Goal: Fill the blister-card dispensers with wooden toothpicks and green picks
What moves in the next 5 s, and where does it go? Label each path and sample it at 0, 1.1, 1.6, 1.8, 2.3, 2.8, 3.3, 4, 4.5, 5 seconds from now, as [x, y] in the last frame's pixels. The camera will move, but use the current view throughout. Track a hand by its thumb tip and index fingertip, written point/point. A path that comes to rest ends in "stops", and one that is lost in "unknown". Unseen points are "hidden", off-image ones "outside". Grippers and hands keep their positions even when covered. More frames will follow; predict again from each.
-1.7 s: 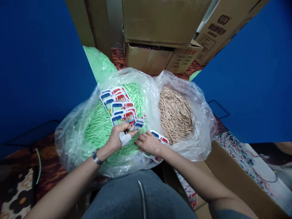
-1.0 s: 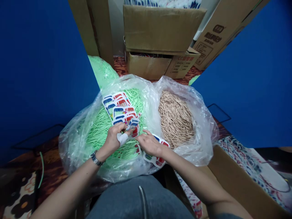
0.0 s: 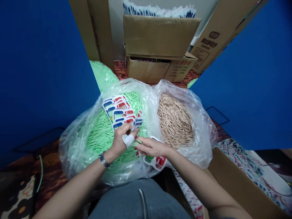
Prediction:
red and blue printed dispenser pack: [137, 122] [123, 121] [129, 128] [136, 132] [135, 132] [132, 134] [127, 128] [129, 134] [134, 138] [136, 139]
small bunch of green picks: [138, 142] [134, 138] [150, 137] [159, 121] [148, 123] hidden hidden hidden hidden hidden
left hand: [138, 130]/[133, 136] [128, 130]/[126, 129] [133, 136]/[130, 136] [138, 140]/[130, 145] [137, 140]/[133, 145] [133, 138]/[132, 141] [127, 139]/[124, 141] [128, 145]/[126, 146] [134, 145]/[129, 147] [135, 146]/[130, 148]
right hand: [136, 146]/[139, 150] [132, 141]/[133, 142] [151, 120]/[149, 123] [162, 113]/[157, 116] [151, 117]/[146, 121] [140, 134]/[138, 122] [132, 149]/[132, 150] [132, 155]/[132, 156] [153, 133]/[160, 124] [149, 129]/[145, 119]

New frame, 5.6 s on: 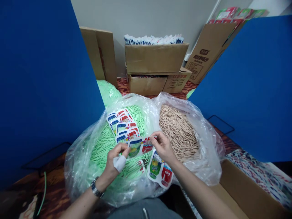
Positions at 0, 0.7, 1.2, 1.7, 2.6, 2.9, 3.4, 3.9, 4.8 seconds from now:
red and blue printed dispenser pack: [140, 147] [134, 153] [130, 146] [132, 144] [129, 141] [124, 134] [124, 133] hidden hidden
stack of filled dispenser packs: [123, 125] [123, 125] [123, 125] [123, 125] [119, 127] [118, 127] [119, 127] [117, 135] [148, 133]
left hand: [129, 149]/[128, 153] [134, 156]/[131, 156] [128, 156]/[132, 152] [128, 153]/[132, 148] [127, 149]/[128, 143] [120, 137]/[117, 129] [118, 134]/[107, 123] [123, 141]/[102, 128] [143, 141]/[138, 127]
right hand: [151, 139]/[150, 140] [143, 147]/[142, 148] [131, 136]/[131, 131] [135, 131]/[136, 132] [127, 123]/[128, 124] [120, 119]/[120, 120] [121, 112]/[123, 110] [127, 123]/[128, 124] [151, 146]/[163, 117]

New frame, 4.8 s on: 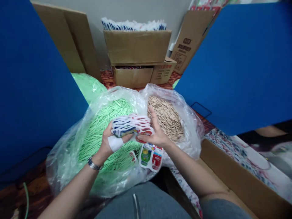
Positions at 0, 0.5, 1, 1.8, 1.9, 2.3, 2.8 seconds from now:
stack of filled dispenser packs: [132, 126] [156, 149] [156, 152] [162, 145] [170, 147] [240, 185] outside
left hand: [131, 135]/[125, 121] [151, 158]/[147, 134] [151, 159]/[148, 137] [155, 153]/[158, 145] [163, 156]/[166, 147] [227, 196]/[221, 170] outside
right hand: [138, 138]/[149, 109] [159, 160]/[161, 138] [159, 161]/[165, 136] [165, 154]/[181, 133] [175, 157]/[192, 135] [243, 194]/[238, 173] outside/[228, 213]

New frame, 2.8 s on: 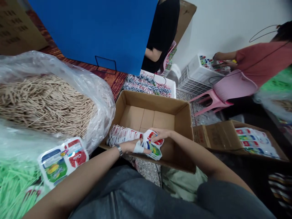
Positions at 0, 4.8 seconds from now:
right hand: [153, 143]/[148, 136] outside/[14, 215]

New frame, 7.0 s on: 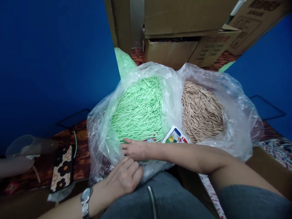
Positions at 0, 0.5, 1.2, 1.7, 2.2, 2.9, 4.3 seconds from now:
left hand: [140, 169]/[138, 175] [136, 172]/[137, 178] [128, 167]/[129, 170] [122, 175]/[127, 179] unknown
right hand: [126, 158]/[129, 157] [130, 141]/[125, 141] [120, 155]/[119, 153] [122, 141]/[116, 141] [130, 132]/[122, 134] [139, 144]/[127, 141] [168, 129]/[162, 128]

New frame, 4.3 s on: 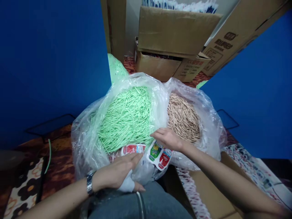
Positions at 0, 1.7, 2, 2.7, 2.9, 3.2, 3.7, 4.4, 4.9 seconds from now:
right hand: [155, 138]/[150, 136] [162, 143]/[162, 144] [156, 142]/[151, 138] [149, 136]/[144, 130] [148, 135]/[143, 129] [148, 134]/[144, 130] [147, 132]/[143, 130] [151, 128]/[148, 127] [141, 124]/[139, 122]

